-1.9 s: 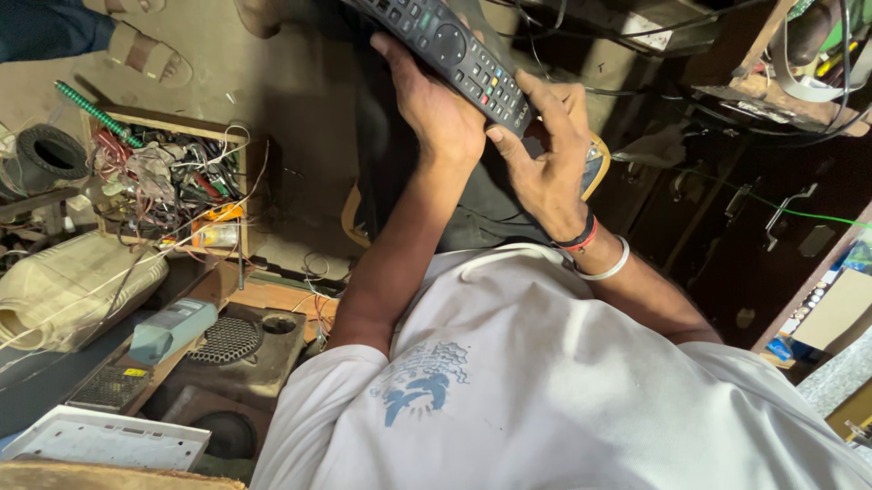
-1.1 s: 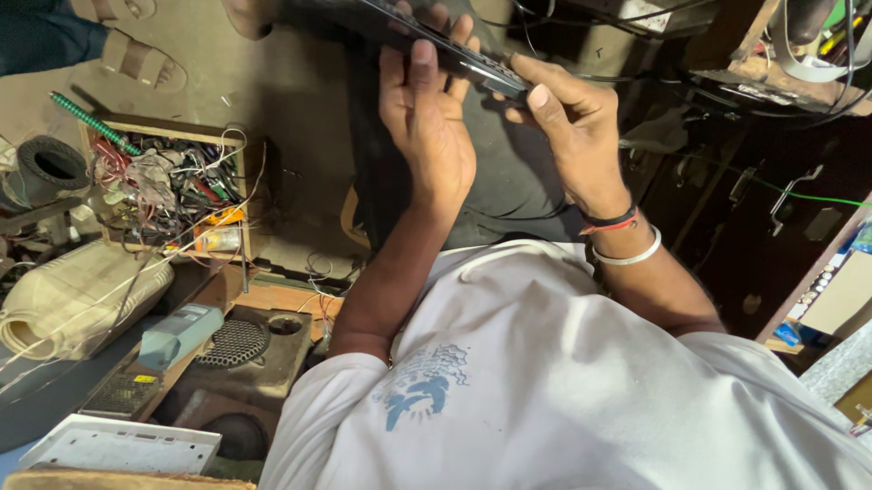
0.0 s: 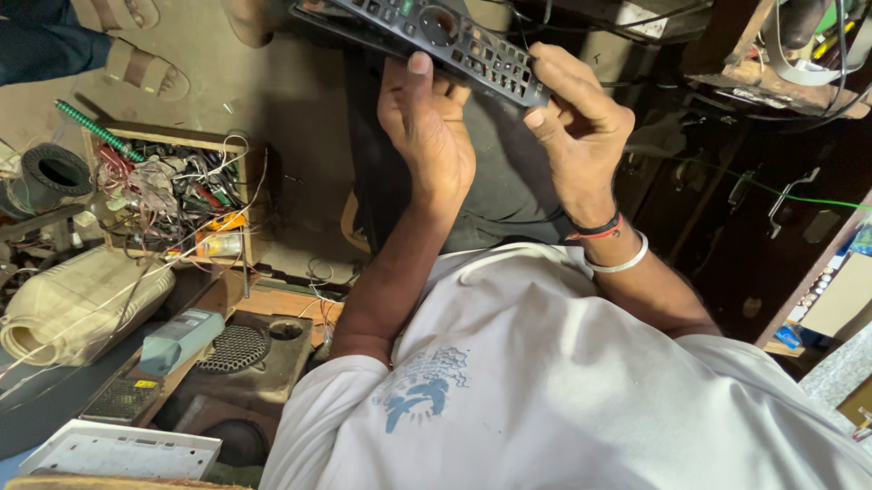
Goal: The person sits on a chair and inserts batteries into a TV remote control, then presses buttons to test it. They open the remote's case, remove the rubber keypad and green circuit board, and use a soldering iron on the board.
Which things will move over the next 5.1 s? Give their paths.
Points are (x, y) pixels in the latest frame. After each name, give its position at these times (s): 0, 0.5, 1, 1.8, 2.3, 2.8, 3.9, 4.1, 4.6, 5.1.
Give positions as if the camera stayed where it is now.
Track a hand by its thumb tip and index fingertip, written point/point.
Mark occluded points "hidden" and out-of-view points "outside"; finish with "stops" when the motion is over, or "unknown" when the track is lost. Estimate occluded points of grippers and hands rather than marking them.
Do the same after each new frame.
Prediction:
remote body with green circuit board: (406, 44) (402, 72) (397, 84) (384, 152) (379, 63) (432, 67) (432, 63) (434, 56) (387, 63) (468, 65)
black remote front cover: (420, 22) (399, 75) (411, 113) (403, 211) (395, 63) (437, 64) (469, 63) (473, 58) (465, 141) (458, 204)
black rubber keypad: (436, 30) (409, 79) (404, 106) (358, 185) (410, 72) (442, 68) (435, 60) (441, 63) (398, 88) (520, 76)
left hand: (419, 63)/(425, 46) (319, 77)/(408, 54) (309, 105)/(411, 107) (366, 177)/(401, 184) (320, 94)/(420, 38) (384, 48)/(429, 53) (379, 43)/(385, 1) (395, 39)/(421, 21) (346, 36)/(420, 59) (463, 70)/(491, 56)
right hand: (526, 114)/(545, 65) (500, 125)/(551, 69) (527, 152)/(568, 137) (542, 212)/(566, 202) (495, 145)/(515, 119) (462, 170)/(471, 96) (489, 144)/(480, 97) (496, 141)/(485, 100) (518, 216)/(517, 196) (507, 78)/(514, 62)

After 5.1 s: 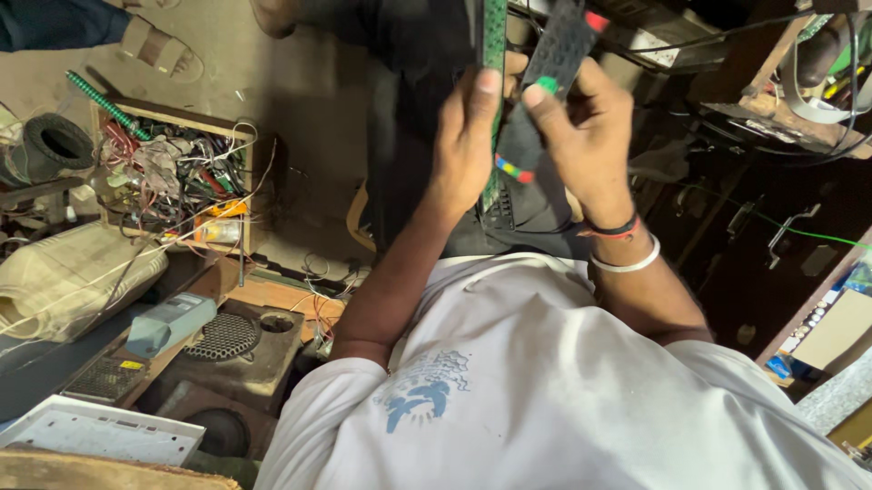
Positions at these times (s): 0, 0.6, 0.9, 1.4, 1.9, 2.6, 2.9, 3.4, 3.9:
remote body with green circuit board: (492, 75) (488, 71) (502, 74) (510, 71) (520, 75) (522, 16) (524, 12) outside outside
black rubber keypad: (544, 90) (509, 211) stops
left hand: (487, 79)/(514, 68) (453, 22)/outside (504, 8)/(536, 40) outside/(539, 19) outside/(544, 25) (596, 86)/(565, 29) (608, 97)/(572, 39) (617, 106)/(586, 51) (616, 98)/(584, 33)
right hand: (529, 91)/(537, 76) (506, 177)/(523, 170) (526, 136)/(531, 118) (546, 157)/(556, 113) (546, 160)/(553, 121) (609, 192)/(627, 131) (628, 195)/(631, 139) (650, 136)/(625, 122) (651, 136)/(624, 125)

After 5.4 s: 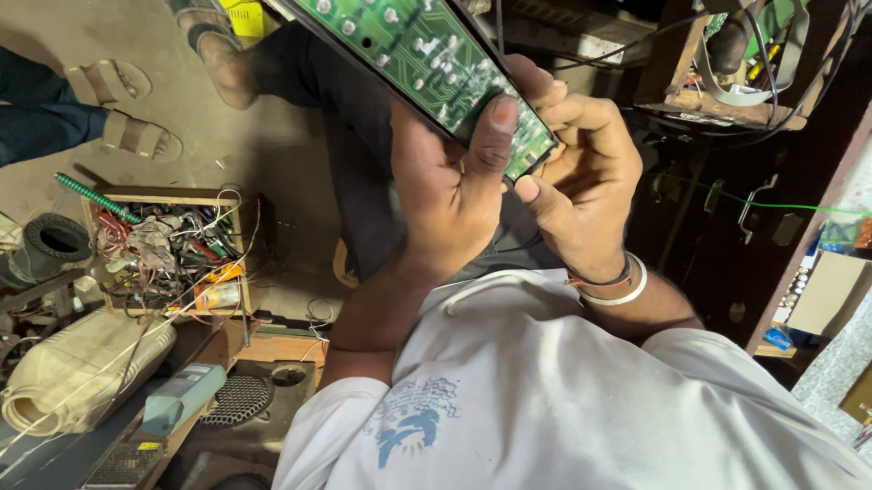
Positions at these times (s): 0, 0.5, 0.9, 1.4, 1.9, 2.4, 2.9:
remote body with green circuit board: (422, 48) (434, 44) (485, 31) (497, 13) outside (481, 77) (518, 53)
left hand: (507, 113)/(490, 84) (517, 110)/(490, 72) (519, 93)/(507, 74) (534, 101)/(523, 89) (534, 103)/(525, 87) (399, 26)/outside (475, 43)/outside
right hand: (525, 183)/(548, 122) (522, 177)/(546, 129) (528, 149)/(544, 110) (545, 157)/(535, 133) (538, 157)/(531, 129) (500, 190)/(494, 166) (506, 197)/(496, 169)

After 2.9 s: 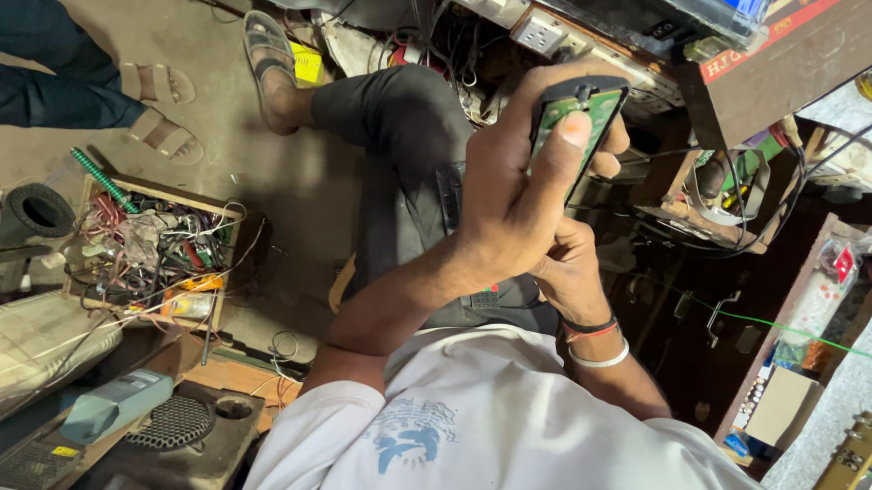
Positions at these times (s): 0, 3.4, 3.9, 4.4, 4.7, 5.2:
remote body with green circuit board: (572, 143) (506, 157) (507, 155) (499, 156) (517, 154) (526, 159)
red soldering iron: hidden hidden hidden hidden (828, 298) (779, 272)
left hand: (576, 121)/(603, 95) (502, 169)/(521, 181) (503, 167)/(520, 180) (496, 168)/(512, 180) (511, 166)/(528, 179) (522, 181)/(534, 193)

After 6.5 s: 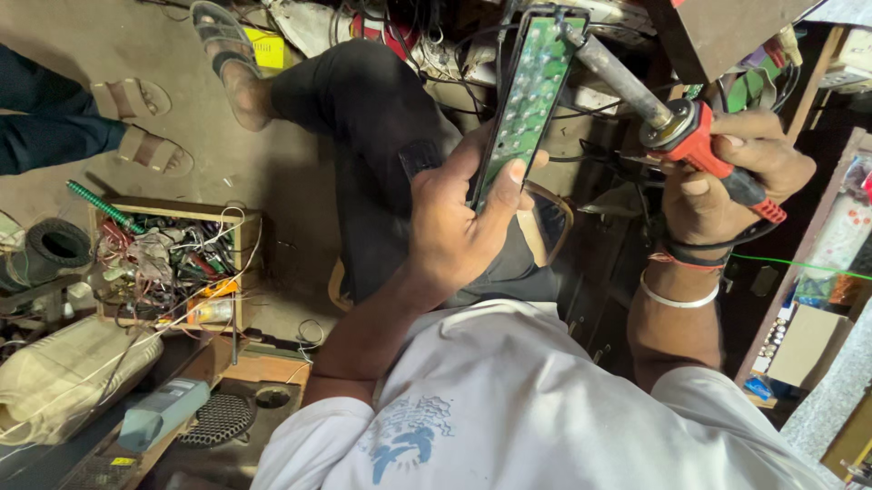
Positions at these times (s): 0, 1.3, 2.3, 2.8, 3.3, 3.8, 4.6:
red soldering iron: (683, 133) (676, 137) (684, 141) (671, 141) (663, 146) (662, 146) (686, 133)
left hand: (519, 163)/(523, 127) (519, 165)/(519, 122) (514, 166)/(521, 129) (512, 163)/(508, 110) (509, 158)/(497, 103) (510, 160)/(498, 109) (514, 164)/(506, 115)
right hand: (691, 193)/(723, 144) (673, 187)/(708, 161) (691, 193)/(734, 154) (669, 190)/(707, 161) (657, 191)/(694, 168) (663, 195)/(700, 167) (720, 181)/(726, 134)

